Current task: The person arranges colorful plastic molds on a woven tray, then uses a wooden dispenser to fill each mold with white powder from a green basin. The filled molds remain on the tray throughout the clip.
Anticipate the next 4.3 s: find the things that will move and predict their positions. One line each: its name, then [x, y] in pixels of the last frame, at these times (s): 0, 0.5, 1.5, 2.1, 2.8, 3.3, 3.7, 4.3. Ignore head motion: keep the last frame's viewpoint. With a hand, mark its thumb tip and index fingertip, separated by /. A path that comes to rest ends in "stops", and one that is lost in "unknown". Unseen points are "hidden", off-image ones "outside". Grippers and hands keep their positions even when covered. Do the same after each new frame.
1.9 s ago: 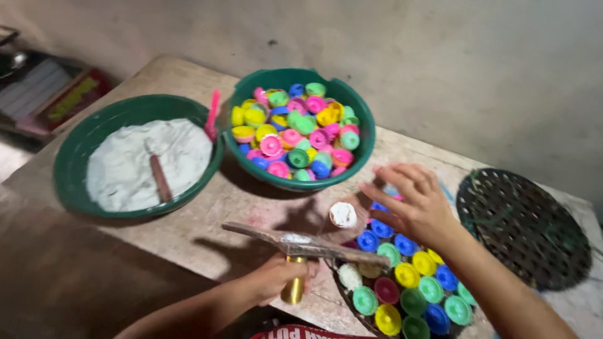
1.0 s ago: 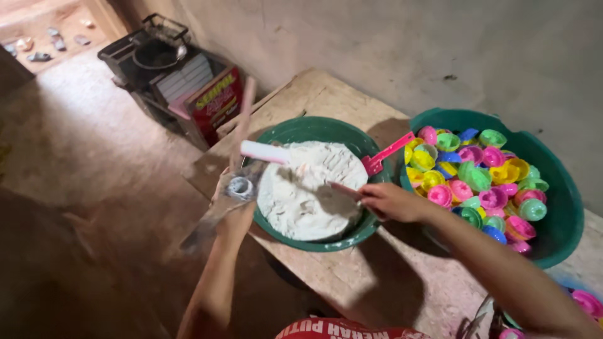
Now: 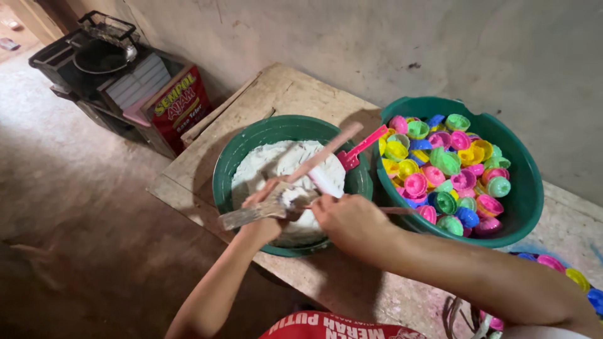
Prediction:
wooden dough press with brass tube: [287, 193] [266, 169] [279, 196] [283, 199] [276, 178] [265, 169] [341, 201] outside
brown wooden spatula: [367, 209] [315, 228] [396, 202] [378, 207] [315, 213] [319, 222] [295, 200] [295, 200]
left hand: [289, 205]/[285, 186] [276, 179]/[261, 157] [292, 212]/[287, 192] [296, 208]/[288, 183] [281, 184]/[268, 158] [272, 189]/[253, 156] [323, 236]/[346, 225] outside
right hand: [337, 218]/[331, 209] [335, 227]/[321, 204] [372, 212]/[366, 206] [340, 219]/[335, 212] [328, 227]/[314, 201] [329, 231]/[319, 210] [413, 179]/[395, 139] outside

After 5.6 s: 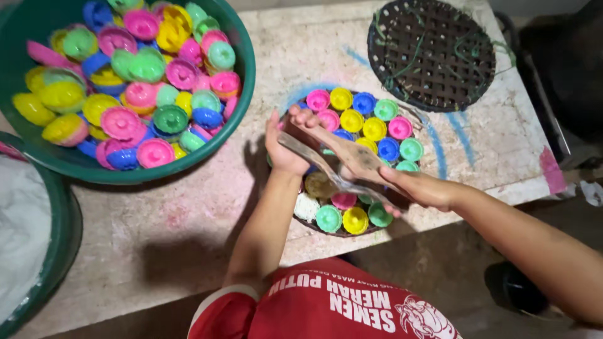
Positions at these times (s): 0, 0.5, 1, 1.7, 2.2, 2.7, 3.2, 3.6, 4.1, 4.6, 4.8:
wooden dough press with brass tube: [347, 168] [329, 163] [338, 159] [347, 155] [372, 148] [388, 152] [362, 160] [347, 154] [341, 151] [342, 148] [350, 150]
left hand: [270, 114]/[292, 114] [258, 121]/[272, 123] [270, 114]/[285, 116] [277, 110]/[302, 108] [310, 192]/[312, 170] [311, 193]/[313, 170] [280, 113]/[316, 111] [276, 119]/[293, 126] [272, 115]/[286, 123] [277, 109]/[290, 117] [284, 112]/[297, 120]
right hand: [383, 168]/[376, 202] [356, 170]/[363, 199] [364, 166]/[371, 194] [377, 164]/[386, 187] [398, 165]/[390, 186] [420, 177]/[391, 191] [393, 160]/[387, 192] [374, 158]/[386, 181] [366, 157]/[370, 168] [369, 152]/[376, 165] [375, 153]/[383, 169]

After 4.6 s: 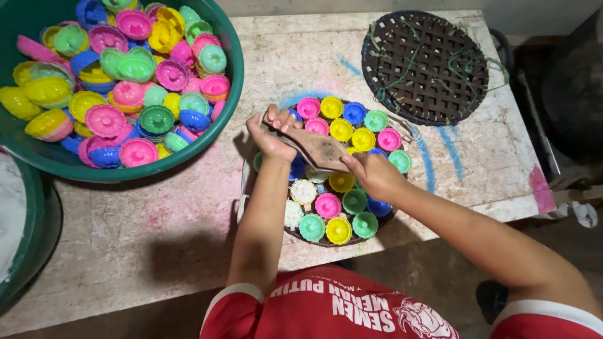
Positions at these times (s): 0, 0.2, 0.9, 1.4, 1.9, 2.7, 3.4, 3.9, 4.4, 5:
wooden dough press with brass tube: [320, 153] [329, 155] [336, 139] [353, 121] [382, 136] outside [77, 263] outside outside outside
left hand: [257, 112]/[271, 121] [265, 115]/[277, 123] [280, 99]/[300, 104] [301, 163]/[311, 146] [325, 181]/[333, 146] outside/[383, 319] [89, 309]/[106, 288] [0, 338]/[13, 326] outside outside/[6, 338]
right hand: [345, 157]/[354, 172] [352, 159]/[362, 175] [362, 145]/[366, 161] [380, 136]/[380, 157] [406, 169]/[402, 169] outside [39, 261]/outside outside outside outside

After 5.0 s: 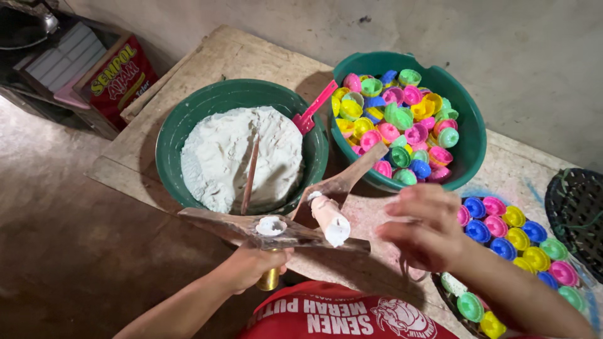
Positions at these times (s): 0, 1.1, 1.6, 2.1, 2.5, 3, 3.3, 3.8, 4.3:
wooden dough press with brass tube: [290, 224] [275, 221] [242, 213] [161, 166] [155, 162] [150, 158] [140, 153] [248, 163] [233, 162]
brown wooden spatula: [251, 172] [251, 172] [255, 172] [259, 172] [280, 142] [236, 161] [268, 158] [322, 140] [341, 141]
left hand: [288, 253]/[291, 252] [277, 252]/[278, 235] [249, 244]/[247, 225] [187, 173]/[177, 166] [180, 168]/[161, 156] [179, 165]/[155, 156] [165, 153]/[146, 148] [260, 173]/[251, 158] [248, 174]/[232, 146]
right hand: [382, 235]/[377, 229] [394, 229]/[384, 221] [440, 217]/[440, 189] [258, 174]/[261, 171] [291, 149]/[270, 135] [249, 173]/[219, 163] [280, 164]/[256, 158] [297, 162]/[279, 161] [330, 148]/[314, 148]

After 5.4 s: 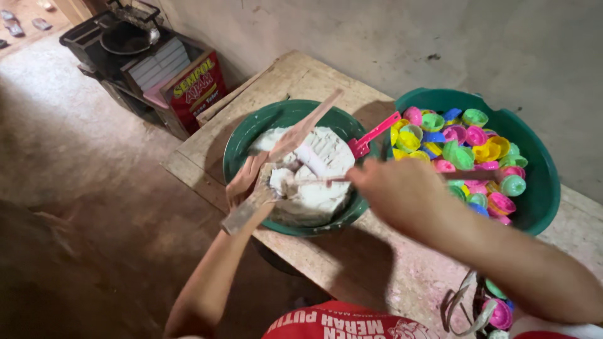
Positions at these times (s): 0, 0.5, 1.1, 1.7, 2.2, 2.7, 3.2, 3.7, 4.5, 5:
wooden dough press with brass tube: [278, 174] [298, 175] [277, 154] [264, 156] [441, 303] outside outside outside outside outside
brown wooden spatula: [396, 178] [374, 192] [335, 205] [348, 207] [302, 198] [302, 198] [302, 198] hidden hidden hidden
left hand: [287, 180]/[279, 157] [303, 184]/[292, 155] [294, 169]/[273, 140] [282, 177]/[275, 158] [423, 317]/[434, 296] outside outside [570, 307]/[586, 317] [556, 291]/[561, 293] [562, 290]/[566, 295]
right hand: [372, 188]/[366, 184] [337, 201]/[337, 195] [341, 215]/[330, 193] [355, 200]/[347, 173] [532, 337]/[533, 324] outside outside outside outside outside

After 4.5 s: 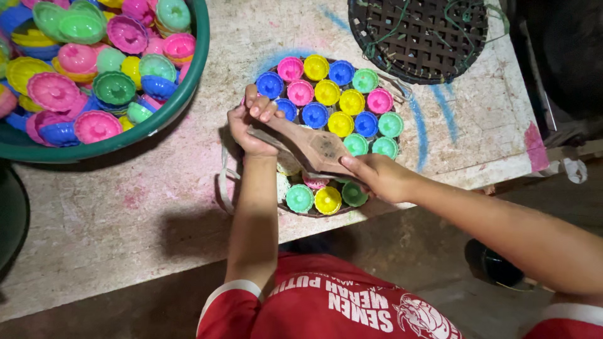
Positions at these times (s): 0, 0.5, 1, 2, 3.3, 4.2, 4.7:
wooden dough press with brass tube: [316, 151] [322, 148] [328, 148] [368, 128] [345, 130] [350, 125] [416, 105]
left hand: [243, 108]/[248, 106] [251, 101]/[257, 102] [257, 95]/[264, 98] [307, 177]/[304, 157] [274, 88]/[286, 100] [315, 98]/[334, 106] [321, 147]/[333, 132]
right hand: [346, 159]/[362, 189] [352, 155]/[367, 185] [359, 149]/[371, 183] [400, 142]/[394, 171] [369, 138]/[384, 153] [378, 135]/[387, 152] [441, 139]/[425, 159]

